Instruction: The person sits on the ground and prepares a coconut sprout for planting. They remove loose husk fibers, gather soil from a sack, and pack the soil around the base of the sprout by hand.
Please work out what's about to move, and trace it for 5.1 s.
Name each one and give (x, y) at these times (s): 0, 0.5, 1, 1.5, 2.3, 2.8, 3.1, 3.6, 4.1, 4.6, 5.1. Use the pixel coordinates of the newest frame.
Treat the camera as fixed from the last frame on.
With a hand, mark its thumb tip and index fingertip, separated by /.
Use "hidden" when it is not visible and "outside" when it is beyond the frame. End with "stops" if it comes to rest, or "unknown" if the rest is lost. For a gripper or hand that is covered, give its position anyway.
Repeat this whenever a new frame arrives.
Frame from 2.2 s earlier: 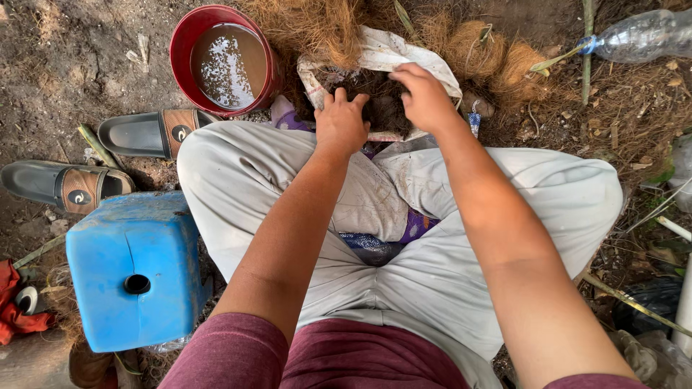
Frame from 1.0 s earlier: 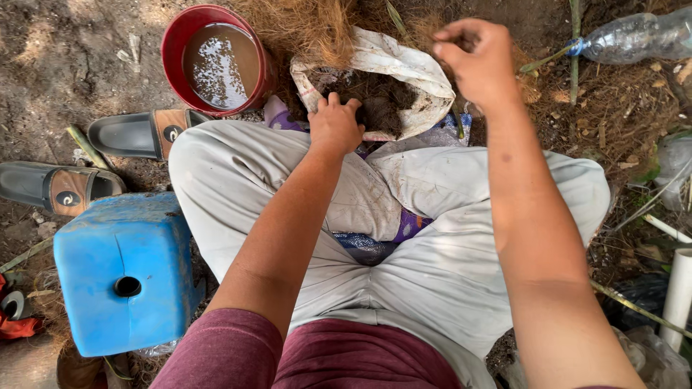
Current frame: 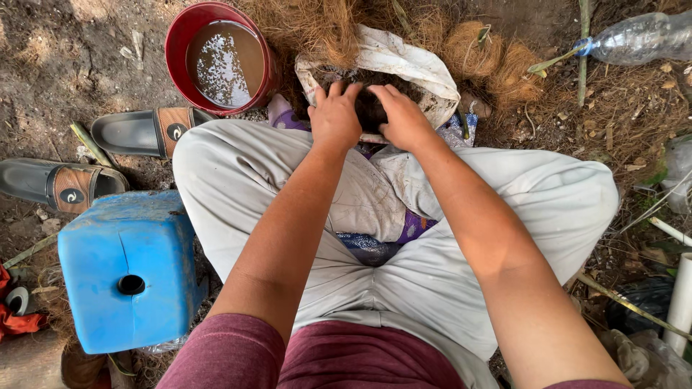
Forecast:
dark soil clump: hidden hidden (379, 91) (371, 99) (375, 92) (378, 88) (378, 88) (369, 80) stops
left hand: (352, 120)/(359, 84) (362, 110)/(355, 96) (360, 109)/(350, 94) (360, 123)/(351, 98) (374, 109)/(360, 96) (374, 109)/(359, 91) (381, 120)/(363, 87) (376, 114)/(351, 76) (382, 112)/(354, 78) (376, 99)/(354, 70) (365, 82)/(350, 68)
right hand: (382, 127)/(371, 88) (387, 113)/(385, 92) (401, 92)/(411, 75) (376, 113)/(387, 90) (385, 96)/(392, 70) (381, 97)/(396, 66) (382, 95)/(399, 63) (380, 88)/(390, 66) (380, 90)/(388, 71) (384, 92)/(393, 58) (385, 100)/(386, 64)

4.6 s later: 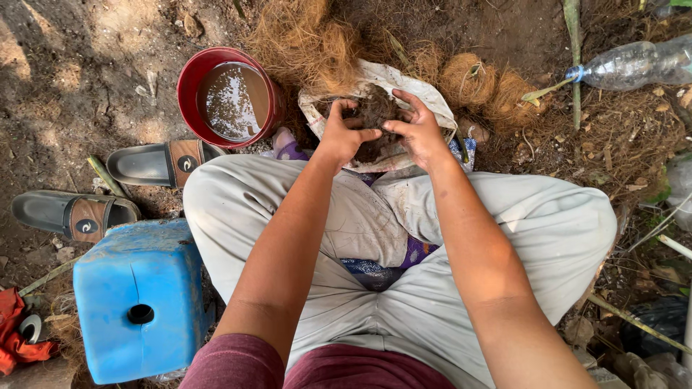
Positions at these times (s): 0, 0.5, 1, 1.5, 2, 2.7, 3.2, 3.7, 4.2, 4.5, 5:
dark soil clump: (374, 112) (370, 115) (364, 108) (368, 111) (374, 109) (375, 112) (380, 114) (372, 110) (397, 137) (394, 152) (432, 162)
left hand: (378, 134)/(355, 106) (367, 117)/(352, 104) (364, 116)/(342, 95) (365, 112)/(350, 96) (377, 135)/(360, 108) (383, 132)/(362, 112) (366, 110)/(366, 108) (366, 111)/(364, 106) (389, 143)/(380, 127) (387, 141)/(391, 135) (439, 166)/(428, 148)
right hand: (385, 127)/(393, 94) (386, 134)/(386, 100) (387, 121)/(390, 99) (390, 122)/(394, 105) (390, 120)/(392, 106) (389, 121)/(392, 98) (401, 119)/(397, 95) (392, 132)/(399, 104) (424, 126)/(421, 114) (419, 142)/(422, 125) (461, 169)/(470, 144)

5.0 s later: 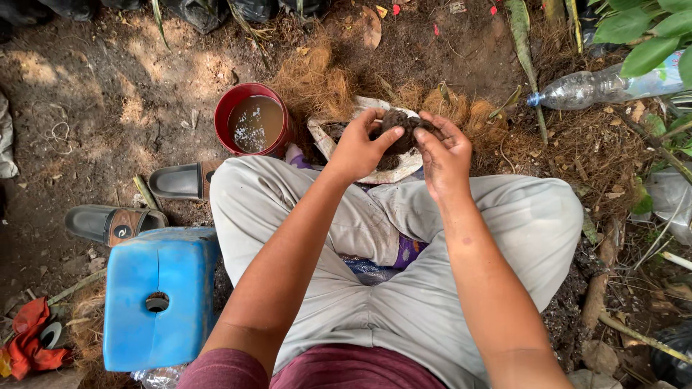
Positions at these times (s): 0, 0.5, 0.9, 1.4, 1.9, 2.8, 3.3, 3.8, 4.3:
dark soil clump: (397, 131) (377, 134) (365, 133) (358, 135) (362, 140) (363, 140) (361, 139) (356, 137) (362, 137)
left hand: (401, 130)/(393, 122) (375, 129)/(371, 124) (363, 136)/(363, 129) (357, 136)/(355, 134) (361, 136)/(359, 135) (360, 137)/(358, 139) (361, 136)/(355, 126) (351, 128)/(353, 126) (359, 144)/(356, 127)
right hand: (419, 133)/(424, 115) (397, 133)/(407, 111) (379, 130)/(380, 126) (369, 132)/(370, 122) (369, 138)/(371, 128) (373, 137)/(372, 131) (371, 142)/(374, 131) (368, 145)/(375, 125) (374, 146)/(380, 124)

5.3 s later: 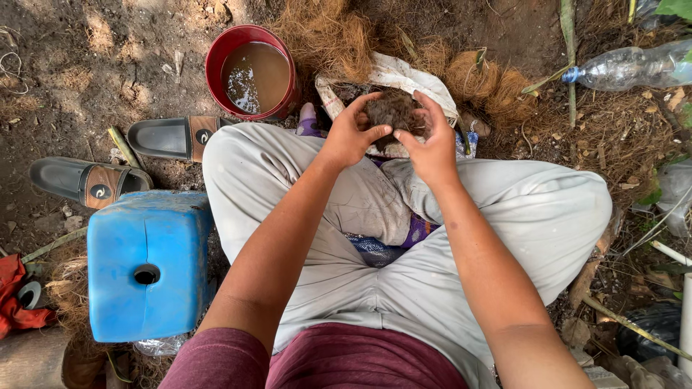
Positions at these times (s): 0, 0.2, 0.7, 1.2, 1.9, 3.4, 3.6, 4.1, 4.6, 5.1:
dark soil clump: (391, 115) (387, 118) (383, 111) (387, 114) (386, 114) (387, 131) (386, 131) (383, 129) (382, 131) (386, 125)
left hand: (389, 129)/(380, 91) (379, 125)/(360, 90) (368, 112)/(359, 91) (378, 112)/(382, 106) (383, 114)/(386, 113) (383, 120)/(388, 113) (385, 122)/(388, 117) (391, 126)/(394, 115) (391, 126)/(392, 122) (391, 121)/(389, 111)
right hand: (398, 132)/(416, 92) (408, 128)/(414, 97) (408, 132)/(413, 107) (407, 123)/(413, 107) (408, 121)/(417, 101) (399, 130)/(400, 118) (396, 133)/(397, 121) (403, 129)/(407, 120) (401, 132)/(403, 123) (401, 133)/(408, 117)

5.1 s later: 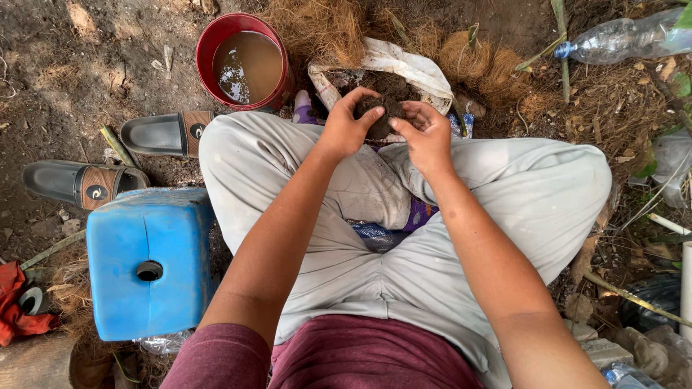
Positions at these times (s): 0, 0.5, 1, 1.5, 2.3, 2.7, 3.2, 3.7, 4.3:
dark soil clump: (378, 116) (383, 120) (379, 115) (375, 115) (388, 118) (379, 117) (382, 114) (386, 124) (389, 137)
long green plant cutting: hidden hidden hidden hidden (458, 111) (451, 85) (441, 51) (423, 85) (415, 101)
left hand: (383, 112)/(381, 101) (383, 110)/(383, 108) (383, 113)/(381, 102) (383, 111)/(379, 96) (393, 108)/(390, 96) (377, 102)/(371, 102) (364, 90)/(381, 92) (373, 102)/(371, 103) (395, 130)/(388, 119)
right hand: (394, 123)/(400, 107) (395, 121)/(403, 105) (397, 122)/(402, 101) (387, 125)/(406, 101) (459, 94)/(460, 91) (452, 107)/(462, 82) (461, 88)/(465, 76) (430, 105)/(427, 96) (408, 119)/(420, 96)

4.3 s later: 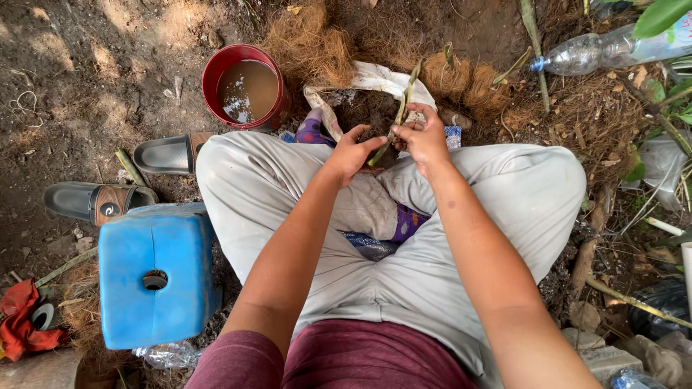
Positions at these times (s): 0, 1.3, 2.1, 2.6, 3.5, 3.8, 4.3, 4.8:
dark soil clump: (378, 147) (377, 152) (376, 153) (382, 150) (393, 147) (392, 144) (392, 144) (393, 136)
long green plant cutting: (401, 112) (382, 104) (396, 96) (385, 92) (322, 99) (305, 108) (308, 102) (316, 84)
left hand: (383, 139)/(377, 130) (380, 143)/(369, 130) (377, 147)/(379, 144) (373, 132)/(379, 137) (378, 137)/(376, 143) (378, 140)/(376, 143) (380, 138)/(376, 141) (385, 146)/(375, 133)
right hand: (396, 129)/(406, 108) (391, 140)/(397, 137) (384, 152)/(384, 142) (391, 140)/(393, 136) (393, 154)/(398, 136) (391, 156)/(395, 135) (392, 151)/(397, 134) (403, 139)/(403, 126)

